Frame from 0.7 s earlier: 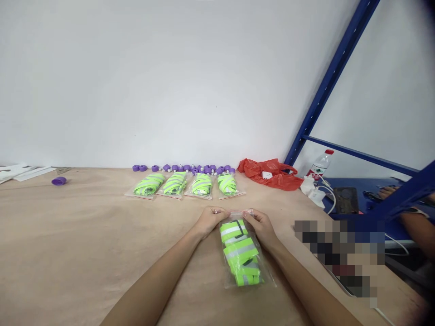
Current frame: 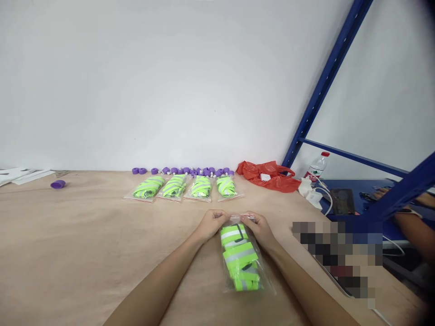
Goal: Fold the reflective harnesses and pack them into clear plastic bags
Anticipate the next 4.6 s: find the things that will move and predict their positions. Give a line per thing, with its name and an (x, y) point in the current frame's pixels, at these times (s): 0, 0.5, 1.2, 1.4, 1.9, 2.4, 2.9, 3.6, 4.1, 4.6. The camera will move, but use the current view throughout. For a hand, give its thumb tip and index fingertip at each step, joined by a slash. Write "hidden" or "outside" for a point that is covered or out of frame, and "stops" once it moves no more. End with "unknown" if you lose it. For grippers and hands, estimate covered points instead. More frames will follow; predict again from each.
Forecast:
bagged neon reflective harness: (241, 255) (239, 249) (238, 256) (239, 260) (242, 247) (254, 186) (247, 186) (240, 183) (234, 182) (233, 180)
bagged neon reflective harness: (226, 187) (226, 187) (226, 187) (226, 187) (226, 187) (226, 187) (226, 187) (226, 187) (217, 185) (217, 184)
left hand: (235, 215)/(230, 223) (230, 211)/(227, 216) (235, 217)/(229, 222) (236, 218)/(230, 224) (223, 203)/(228, 207) (225, 206)/(227, 212) (221, 211)/(220, 217) (176, 193)/(173, 183) (187, 198)/(182, 185) (197, 197)/(191, 183)
right hand: (240, 216)/(241, 223) (243, 213)/(245, 220) (238, 218)/(240, 224) (238, 220)/(239, 227) (244, 210)/(244, 217) (274, 183)/(267, 180) (246, 193)/(247, 186) (233, 190)/(238, 183) (225, 191)/(230, 181) (225, 190)/(231, 182)

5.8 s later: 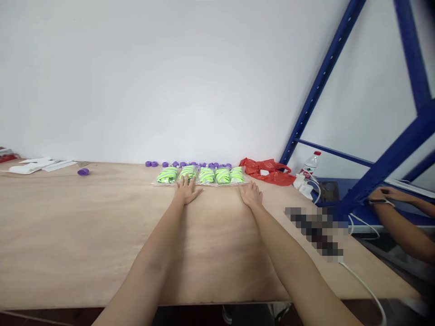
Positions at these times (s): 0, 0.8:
left hand: (202, 188)/(194, 175) (210, 198)/(203, 189)
right hand: (240, 185)/(251, 181) (229, 195)/(235, 189)

